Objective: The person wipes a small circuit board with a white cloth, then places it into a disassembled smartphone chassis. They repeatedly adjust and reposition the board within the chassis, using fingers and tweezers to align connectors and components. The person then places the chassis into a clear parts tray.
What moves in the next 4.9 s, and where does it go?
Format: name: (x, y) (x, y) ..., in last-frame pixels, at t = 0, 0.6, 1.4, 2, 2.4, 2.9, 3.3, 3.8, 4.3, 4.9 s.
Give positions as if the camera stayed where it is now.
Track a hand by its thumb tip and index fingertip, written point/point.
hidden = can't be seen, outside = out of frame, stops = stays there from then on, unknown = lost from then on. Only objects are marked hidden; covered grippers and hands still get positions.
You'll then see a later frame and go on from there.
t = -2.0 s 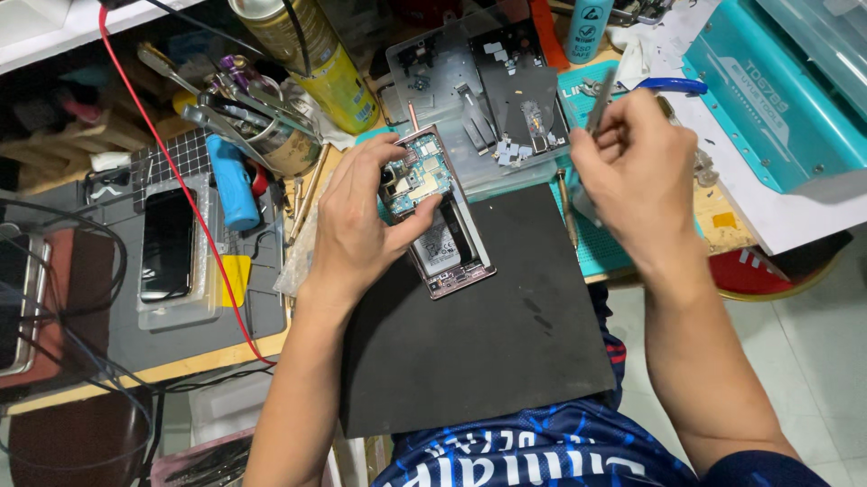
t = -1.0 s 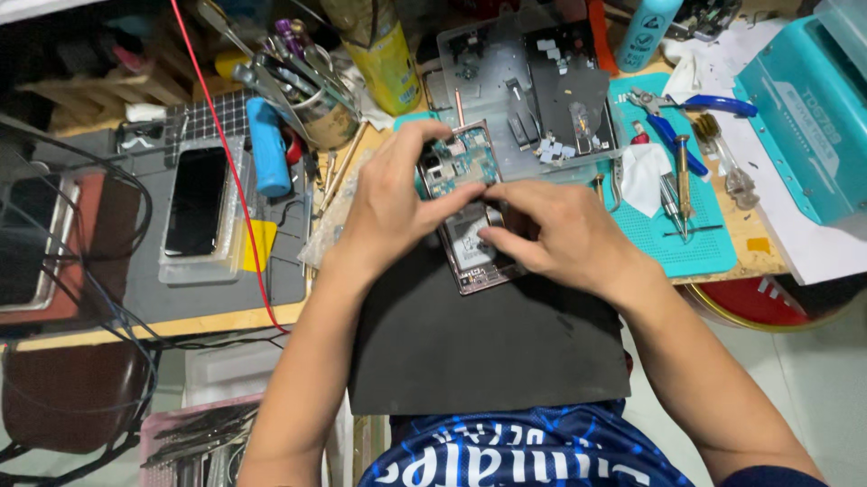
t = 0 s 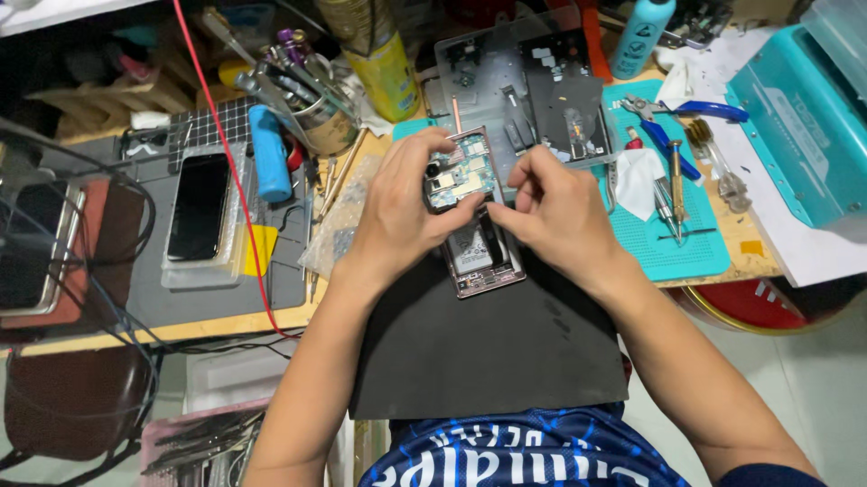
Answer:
small teal circuit board: (458, 176) (454, 180) (452, 179) (452, 186) (456, 185) (458, 185) (458, 185) (465, 185) (463, 190) (462, 194)
left hand: (473, 196)/(446, 145) (468, 205)/(447, 153) (468, 204)/(437, 152) (467, 213)/(440, 152) (471, 211)/(443, 151) (468, 212)/(446, 165) (466, 218)/(446, 170) (473, 212)/(458, 153) stops
right hand: (492, 206)/(520, 189) (492, 190)/(494, 185) (486, 194)/(492, 155) (487, 189)/(491, 171) (496, 193)/(502, 182) (481, 239)/(503, 202) (489, 247)/(497, 220) (522, 208)/(506, 209) (493, 217)/(497, 169) (488, 210)/(490, 167)

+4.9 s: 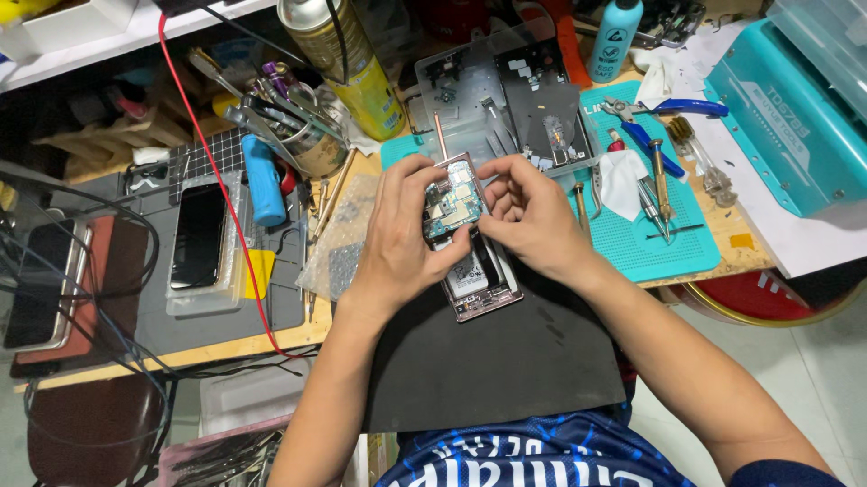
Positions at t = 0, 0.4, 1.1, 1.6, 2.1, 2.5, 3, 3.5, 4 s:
disassembled smartphone chassis: (469, 238) (469, 238) (469, 238) (469, 238) (469, 238) (470, 240) (462, 220) (465, 228) (457, 238)
small teal circuit board: (451, 206) (451, 206) (455, 205) (458, 202) (458, 201) (453, 199) (464, 172) (470, 184) (471, 190)
left hand: (465, 229)/(440, 170) (464, 230)/(439, 172) (466, 234)/(448, 184) (468, 233)/(452, 185) (470, 233)/(452, 181) (469, 230)/(435, 155) (471, 216)/(468, 188) (474, 225)/(474, 201) (473, 230)/(480, 208)
right hand: (479, 220)/(478, 177) (484, 213)/(480, 180) (490, 218)/(483, 194) (496, 219)/(495, 182) (502, 218)/(499, 176) (497, 230)/(479, 198) (505, 216)/(496, 174) (506, 216)/(501, 181) (505, 216)/(508, 131)

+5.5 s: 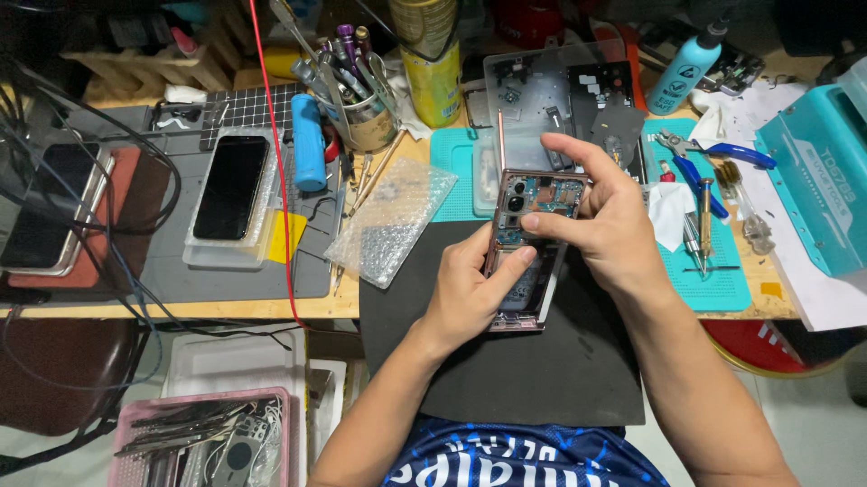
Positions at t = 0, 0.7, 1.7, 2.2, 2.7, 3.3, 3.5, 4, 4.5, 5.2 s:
disassembled smartphone chassis: (532, 248) (507, 247) (515, 242) (518, 241) (518, 240) (520, 241) (516, 242) (517, 242) (512, 239) (525, 251)
small teal circuit board: (539, 210) (507, 194) (519, 205) (522, 210) (522, 210) (524, 209) (520, 209) (519, 209) (512, 201) (526, 217)
left hand: (530, 251)/(530, 223) (500, 237)/(513, 220) (511, 247)/(513, 222) (514, 252)/(507, 237) (515, 251)/(506, 236) (517, 247)/(508, 230) (516, 247)/(508, 232) (515, 247)/(508, 233) (510, 240)/(508, 222) (520, 253)/(522, 233)
right hand: (526, 222)/(542, 139) (573, 211)/(554, 182) (558, 234)/(547, 209) (553, 236)/(550, 209) (552, 235)/(551, 209) (555, 231)/(546, 210) (556, 233)/(546, 210) (553, 231)/(543, 212) (551, 227)/(538, 207) (569, 204)/(568, 186)

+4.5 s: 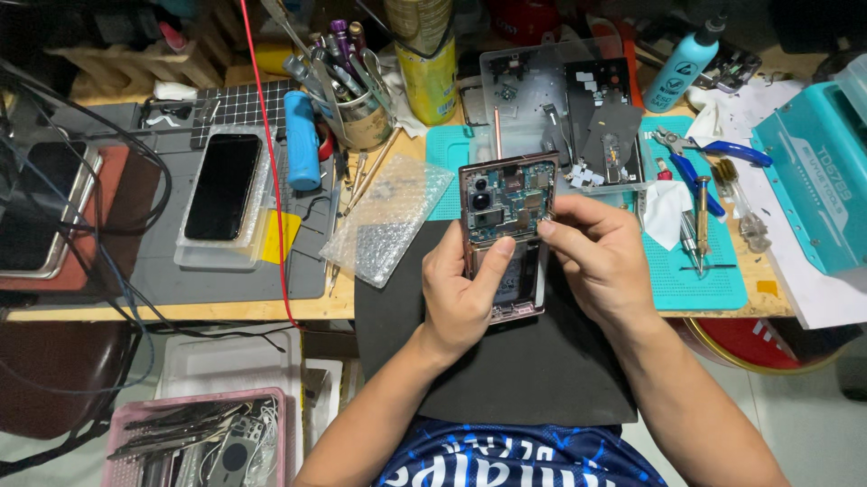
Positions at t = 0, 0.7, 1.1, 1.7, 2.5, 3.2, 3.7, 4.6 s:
disassembled smartphone chassis: (508, 238) (520, 250) (518, 252) (522, 247) (528, 251) (533, 270) (532, 256) (530, 251)
small teal circuit board: (508, 200) (522, 216) (520, 209) (529, 213) (535, 223) stops
left hand: (506, 239)/(504, 222) (517, 253)/(518, 232) (507, 240)/(519, 224) (513, 244)/(502, 250) (519, 251)/(503, 261) (519, 260)/(529, 250) (519, 252)/(515, 248) (522, 254)/(509, 255)
right hand: (547, 226)/(534, 206) (566, 203)/(564, 185) (562, 197)/(560, 184) (554, 203)/(547, 163) (547, 206)/(539, 185) (555, 209)/(546, 189) (566, 203)/(547, 181) (549, 211)/(545, 195)

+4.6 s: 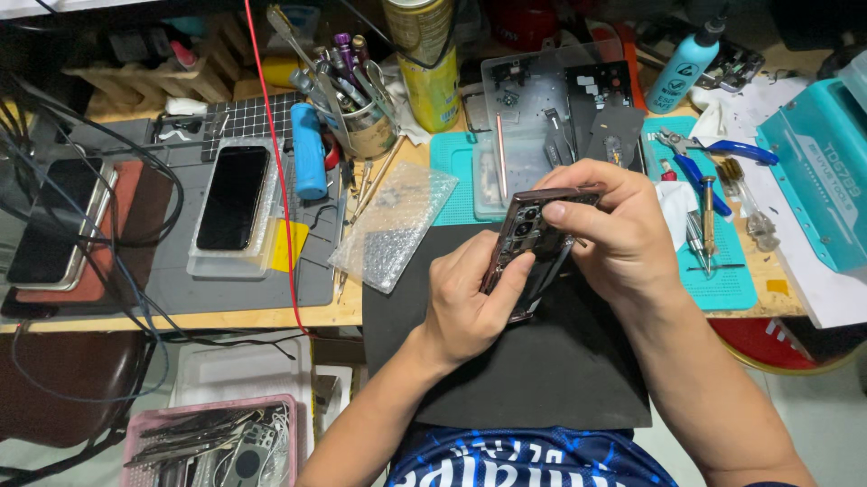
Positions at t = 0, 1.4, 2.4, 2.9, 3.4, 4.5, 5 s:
disassembled smartphone chassis: (535, 253) (533, 254) (531, 253) (532, 251) (520, 251) (512, 224) (512, 224)
small teal circuit board: (543, 227) (541, 230) (538, 228) (539, 226) (521, 209) (516, 184) (515, 193)
left hand: (528, 257)/(514, 257) (526, 257)/(511, 263) (523, 254)/(510, 261) (521, 251)/(510, 255) (511, 241)/(515, 237) (504, 217)/(496, 220) (517, 225)/(505, 203)
right hand: (553, 213)/(549, 197) (553, 208)/(546, 198) (547, 209)/(541, 190) (550, 205)/(542, 187) (561, 194)/(530, 170) (551, 198)/(549, 176) (545, 208)/(546, 184)

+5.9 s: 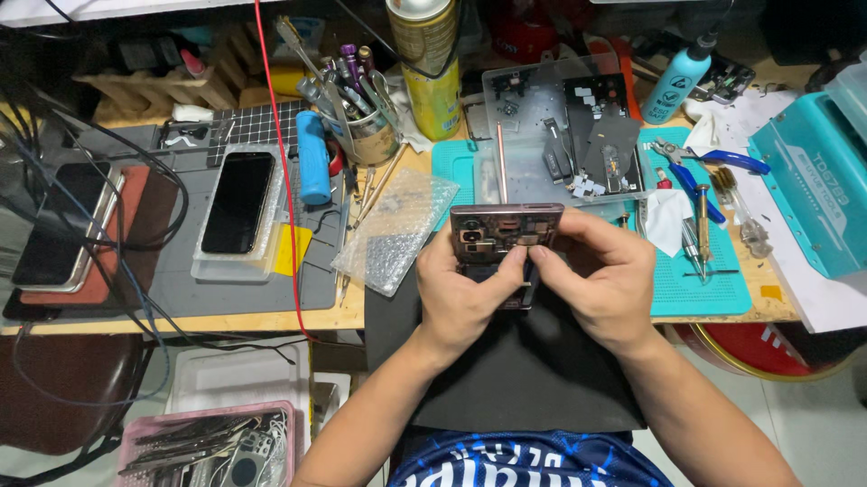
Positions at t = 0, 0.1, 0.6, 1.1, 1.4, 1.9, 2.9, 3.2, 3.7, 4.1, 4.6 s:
disassembled smartphone chassis: (505, 252) (500, 251) (497, 248) (498, 249) (500, 249) (495, 252) (488, 237) (494, 227) (510, 225) (518, 232) (522, 233)
small teal circuit board: (504, 235) (500, 232) (497, 219) (499, 222) (501, 222) (496, 219) (480, 195) (491, 183) (513, 191) (522, 198) (527, 199)
left hand: (520, 252)/(505, 225) (518, 247)/(501, 221) (513, 233)/(498, 213) (515, 235)/(500, 211) (516, 236)/(501, 212) (510, 232)/(500, 213) (476, 202)/(486, 192) (509, 255)/(511, 218) (526, 274)/(532, 241) (527, 278)/(527, 238) (527, 280)/(523, 237)
right hand: (537, 254)/(537, 224) (534, 254)/(532, 223) (531, 240)/(528, 218) (532, 239)/(529, 220) (531, 239)/(530, 222) (532, 242)/(526, 217) (522, 241)/(514, 219) (531, 232)/(523, 211) (545, 238)/(535, 214) (536, 236)/(528, 218) (538, 238)/(528, 213)

